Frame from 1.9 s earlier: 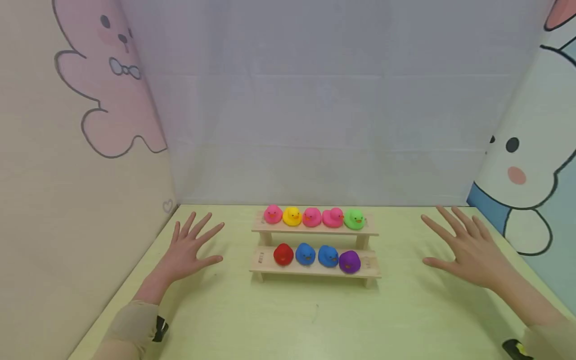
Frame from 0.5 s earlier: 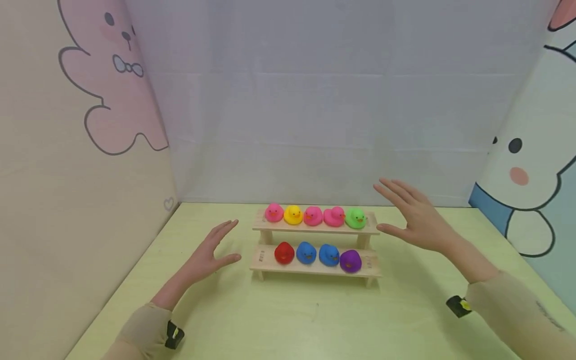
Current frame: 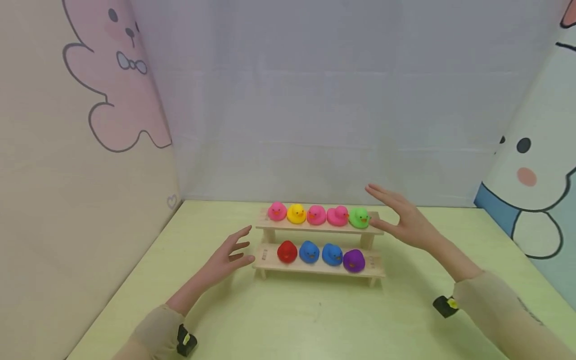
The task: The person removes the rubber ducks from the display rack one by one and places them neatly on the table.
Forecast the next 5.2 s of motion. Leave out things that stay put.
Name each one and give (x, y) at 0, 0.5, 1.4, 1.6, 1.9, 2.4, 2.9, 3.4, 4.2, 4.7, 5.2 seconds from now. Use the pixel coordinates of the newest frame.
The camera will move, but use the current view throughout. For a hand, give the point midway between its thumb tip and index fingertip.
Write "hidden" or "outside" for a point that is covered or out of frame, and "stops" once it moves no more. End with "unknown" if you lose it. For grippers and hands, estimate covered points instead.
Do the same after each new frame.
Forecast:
green rubber duck: (360, 218) (360, 218) (359, 217) (359, 217) (361, 215) (373, 203) (386, 201) (389, 214) (391, 227) stops
left hand: (250, 242) (255, 247) (259, 252) stops
right hand: (368, 207) (361, 210) (360, 214) (360, 214) (362, 213) (375, 200) (388, 198) (391, 211) (393, 224) stops

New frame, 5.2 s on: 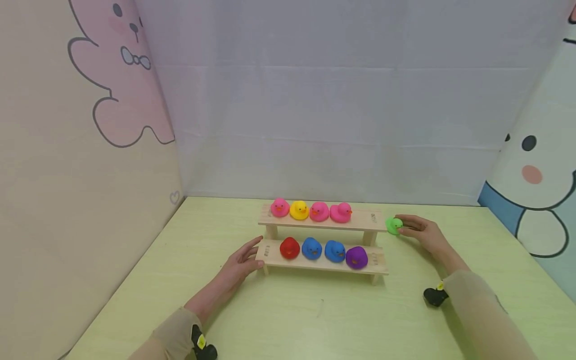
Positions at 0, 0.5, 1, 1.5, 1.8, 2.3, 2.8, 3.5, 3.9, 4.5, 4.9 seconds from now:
right hand: (397, 223) (397, 222) (396, 220) (393, 212) (386, 197) (368, 189) (350, 193) (343, 209) (343, 210) stops

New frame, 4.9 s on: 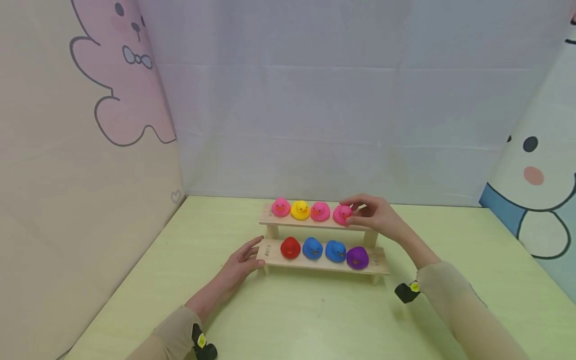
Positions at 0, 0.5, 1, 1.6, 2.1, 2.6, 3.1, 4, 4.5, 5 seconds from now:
pink rubber duck: (343, 214) (343, 214) (342, 214) (343, 213) (355, 205) (376, 197) (401, 194) (423, 209) (421, 221) (421, 229)
right hand: (343, 214) (343, 213) (343, 213) (343, 211) (357, 202) (378, 196) (403, 193) (425, 207) (424, 220) (423, 226)

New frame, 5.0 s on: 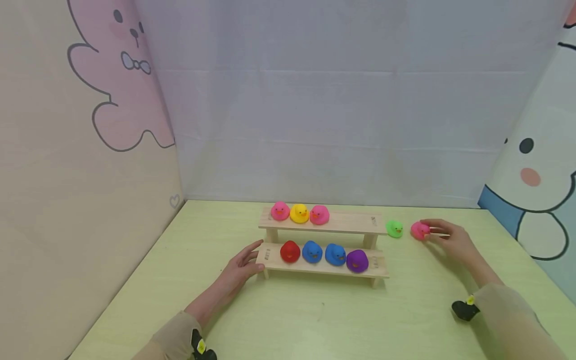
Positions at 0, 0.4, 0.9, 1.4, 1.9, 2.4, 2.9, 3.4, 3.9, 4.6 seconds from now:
right hand: (422, 228) (421, 229) (421, 228) (421, 229) (419, 218) (397, 192) (358, 186) (325, 196) (314, 206) (311, 211)

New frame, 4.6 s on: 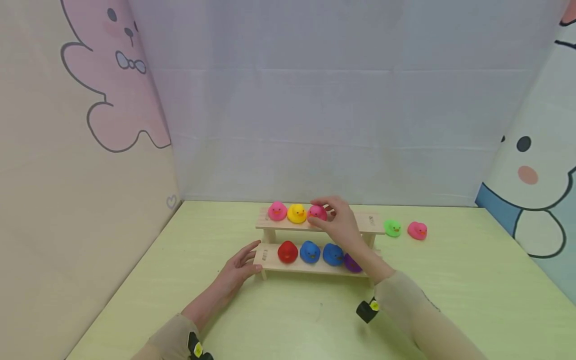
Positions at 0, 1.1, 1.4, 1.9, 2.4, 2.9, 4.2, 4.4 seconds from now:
pink rubber duck: (317, 214) (319, 216) (328, 215) (361, 195) (397, 182) (424, 183) (442, 225) (441, 228)
right hand: (308, 211) (313, 214) (324, 213) (360, 194) (397, 183) (425, 183) (442, 226) (441, 228)

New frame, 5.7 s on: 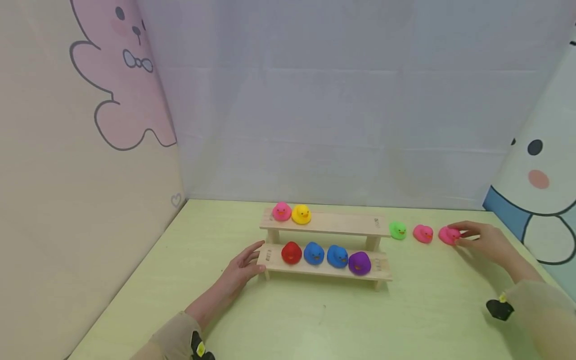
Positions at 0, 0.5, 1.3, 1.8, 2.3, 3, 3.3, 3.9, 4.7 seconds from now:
right hand: (449, 234) (449, 231) (396, 189) (349, 186) (315, 191) (300, 207) stops

